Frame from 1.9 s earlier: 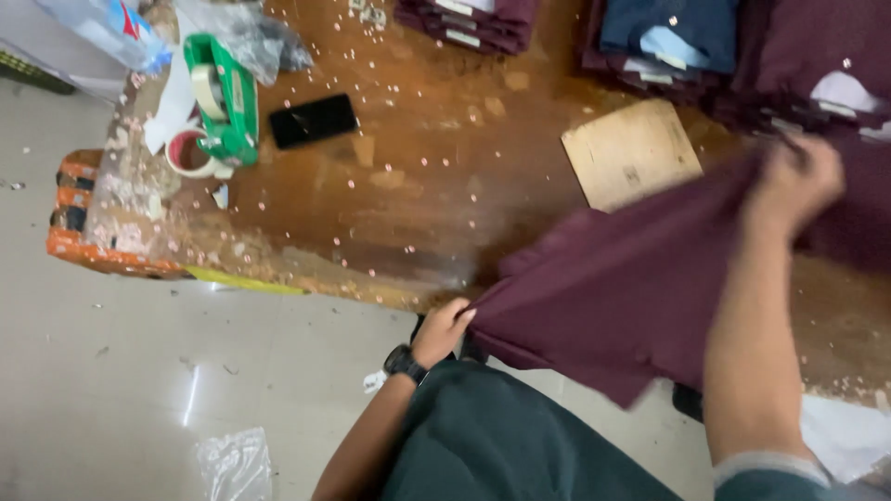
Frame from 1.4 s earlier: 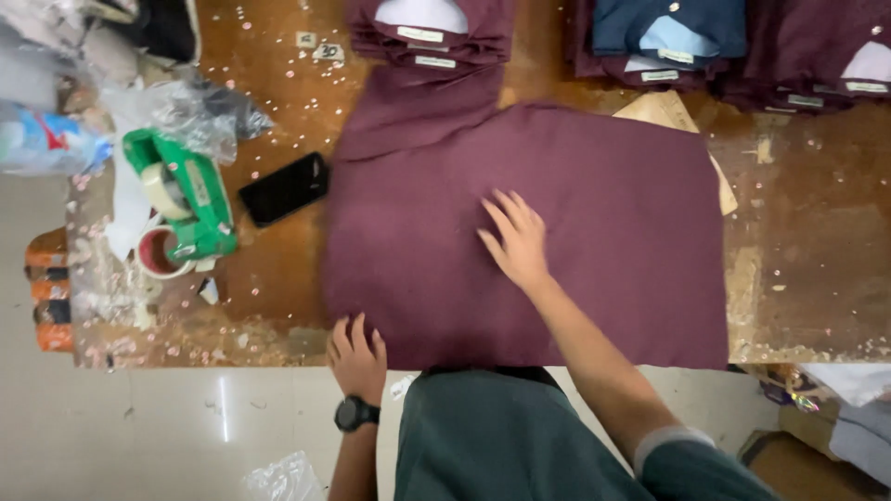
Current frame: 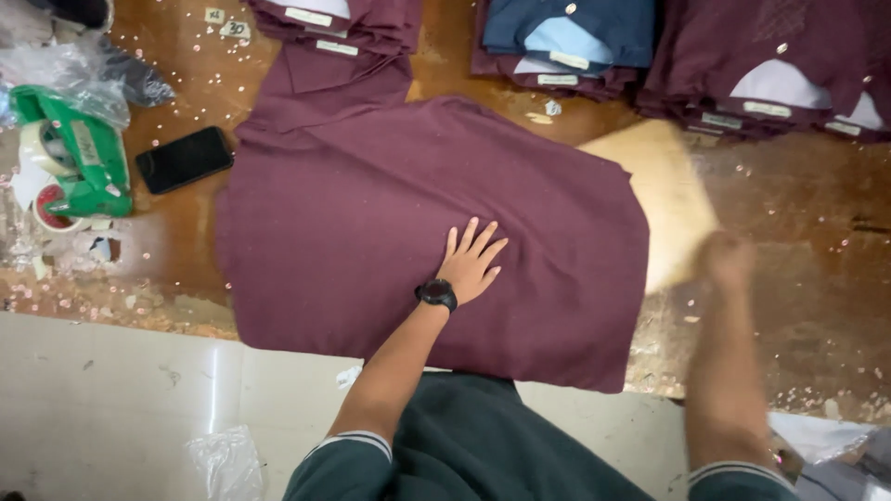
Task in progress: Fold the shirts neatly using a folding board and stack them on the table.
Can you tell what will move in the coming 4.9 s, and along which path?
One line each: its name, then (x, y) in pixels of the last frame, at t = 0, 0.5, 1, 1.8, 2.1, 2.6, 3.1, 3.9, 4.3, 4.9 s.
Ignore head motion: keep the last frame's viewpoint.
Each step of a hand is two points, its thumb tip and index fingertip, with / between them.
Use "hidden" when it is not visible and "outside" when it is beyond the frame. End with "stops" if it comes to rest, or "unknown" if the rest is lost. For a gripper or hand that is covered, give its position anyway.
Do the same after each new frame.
maroon shirt: (439, 244) (387, 250) (387, 250) (404, 258) (426, 289) (436, 233) (425, 229) (433, 206) (441, 208) (427, 253)
wooden folding board: (661, 202) (483, 225) (275, 253) (225, 242) stops
left hand: (493, 270)/(503, 242) (258, 311)/(245, 292) (181, 305)/(169, 283) (275, 360)/(271, 334) (259, 418)/(268, 400) (239, 245)/(225, 228) (355, 319)/(367, 291) (302, 96)/(280, 67) (296, 89)/(266, 66) (249, 273)/(249, 262)

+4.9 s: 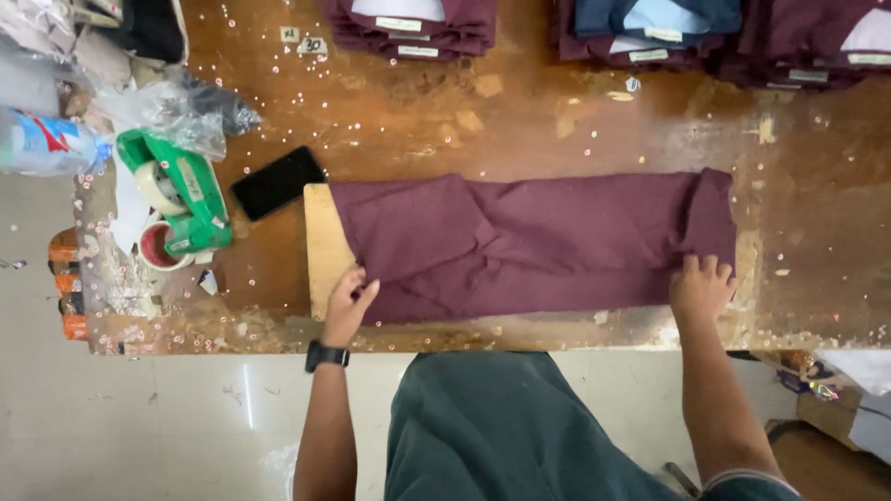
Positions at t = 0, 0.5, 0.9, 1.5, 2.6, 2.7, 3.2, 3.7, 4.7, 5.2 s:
maroon shirt: (536, 244) (539, 261) (529, 262) (558, 259) (517, 247) (533, 254) (506, 250) (507, 248) (491, 260) (490, 266)
left hand: (377, 286)/(369, 275) (425, 266)/(419, 238) (472, 292)/(468, 264) (564, 268)/(551, 250) (688, 285)/(696, 263) (693, 289)/(697, 266) (714, 314)/(717, 285) (710, 321)/(719, 288) (593, 309)/(581, 304) (559, 330)/(524, 328)
right hand: (684, 275)/(688, 266) (481, 248)/(481, 228) (516, 278)/(519, 253) (766, 228)/(788, 220) (741, 186)/(739, 178) (751, 181)/(748, 175) (735, 196)/(736, 186) (723, 218)/(723, 204) (599, 214)/(587, 198) (643, 260)/(612, 254)

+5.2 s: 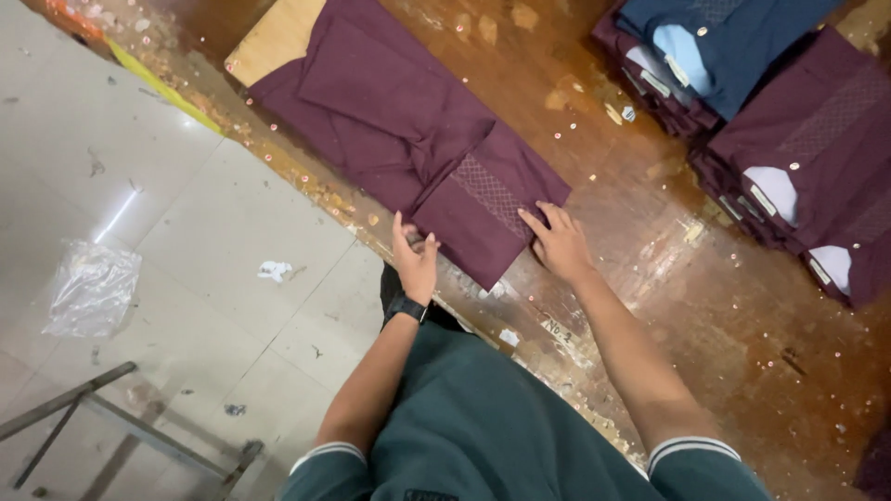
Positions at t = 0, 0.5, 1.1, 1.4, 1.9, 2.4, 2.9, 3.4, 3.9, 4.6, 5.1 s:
maroon shirt: (418, 146) (363, 82) (310, 43) (306, 21) (362, 82) (372, 86) (371, 76) (398, 70) (431, 50) (562, 216) (797, 227)
wooden folding board: (276, 39) (276, 39) (289, 17) outside (406, 187) (412, 184) (419, 188) (479, 294) (600, 256) stops
left hand: (430, 236)/(403, 216) (418, 206)/(421, 189) (263, 87)/(256, 102) (232, 32)/(225, 52) (318, 188)/(319, 166) (330, 168)/(322, 162) (301, 106)/(303, 120) (332, 58)/(329, 67) (360, 72)/(351, 67) (506, 199)/(517, 184) (758, 202)/(771, 185)
right hand: (541, 243)/(521, 215) (437, 122)/(445, 123) outside outside (473, 134)/(455, 111) (463, 136)/(472, 119) (425, 201)/(424, 204) (494, 354)/(486, 358) (479, 138)/(499, 145) (572, 265)/(573, 254) (788, 271)/(782, 268)

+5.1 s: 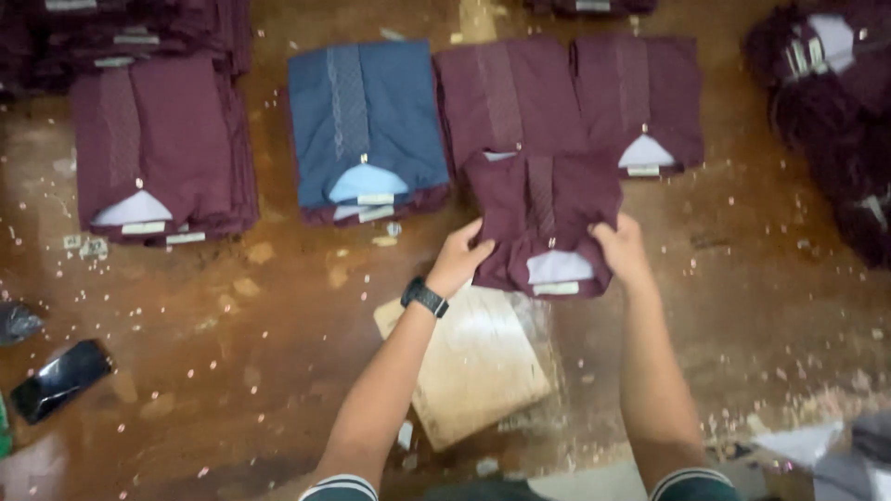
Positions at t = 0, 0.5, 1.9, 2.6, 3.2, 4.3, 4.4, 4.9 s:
maroon shirt: (543, 220) (503, 109) stops
maroon shirt: hidden hidden outside outside outside (387, 447) (356, 432) (303, 364)
left hand: (496, 238)/(494, 212) (478, 191)/(461, 161) outside outside outside outside outside outside
right hand: (591, 224)/(588, 223) (568, 180)/(591, 156) outside outside outside (328, 293)/(321, 292) (193, 289)/(190, 286) (317, 380)/(333, 355)

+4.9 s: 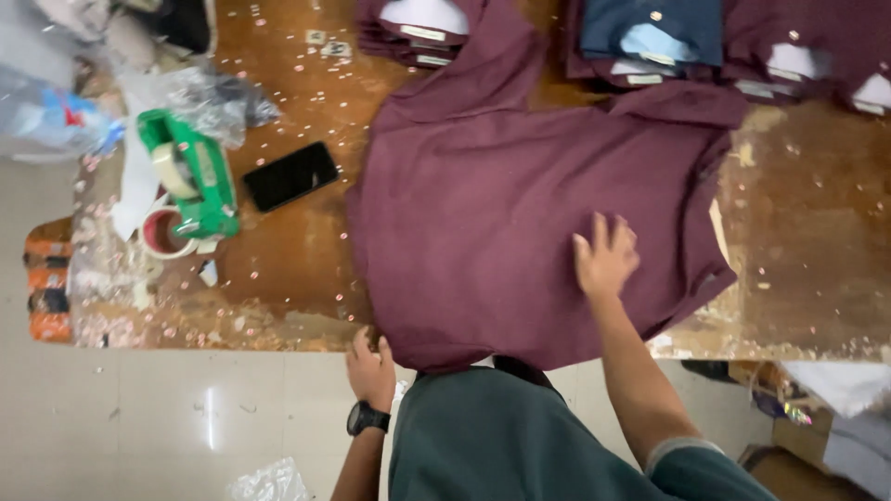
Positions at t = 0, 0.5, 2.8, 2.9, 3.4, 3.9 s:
wooden folding board: (718, 230) (718, 230) (666, 184) (587, 207) (427, 254) (421, 230)
maroon shirt: (536, 230) (547, 244) (540, 254) (573, 288) (582, 236) (582, 236)
left hand: (383, 338)/(377, 328) (447, 286)/(437, 269) (461, 321)/(449, 304) (433, 335)/(418, 319) (364, 313)/(353, 303) (358, 354)/(348, 346)
right hand: (577, 240)/(595, 221) (638, 297)/(664, 284) (781, 178)/(788, 176) (686, 186)/(688, 183) (456, 240)/(451, 214) (690, 386)/(683, 397)

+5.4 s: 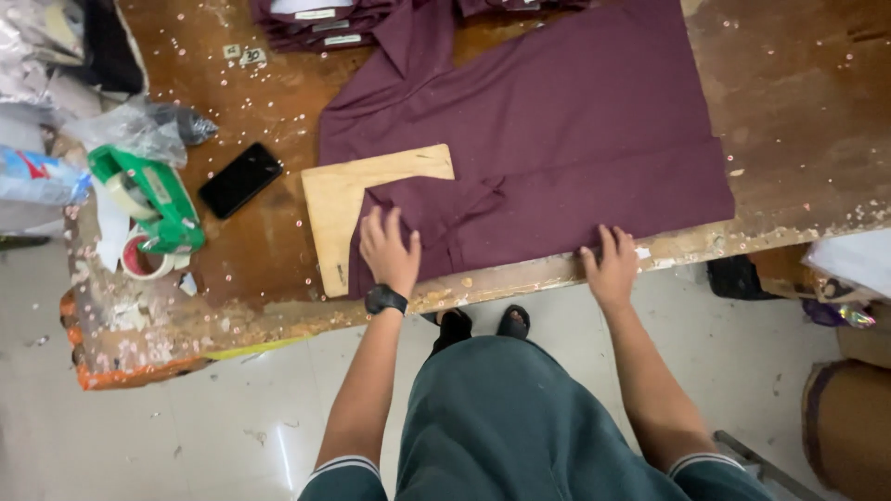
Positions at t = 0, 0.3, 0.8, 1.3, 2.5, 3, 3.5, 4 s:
maroon shirt: (536, 153) (532, 152) (536, 141) (536, 124) (520, 180) (527, 191) (533, 188) (533, 196)
left hand: (418, 236)/(397, 211) (460, 234)/(457, 198) (460, 234)/(452, 209) (417, 141)/(402, 140) (377, 235)/(349, 226) (477, 218)/(468, 197) (521, 212)/(509, 208) (673, 186)/(676, 171)
right hand: (587, 249)/(604, 226) (583, 233)/(597, 211) (671, 159)/(673, 140) (651, 71)/(651, 59) (602, 174)/(608, 157) (506, 222)/(500, 209) (661, 136)/(669, 117) (709, 115)/(711, 92)

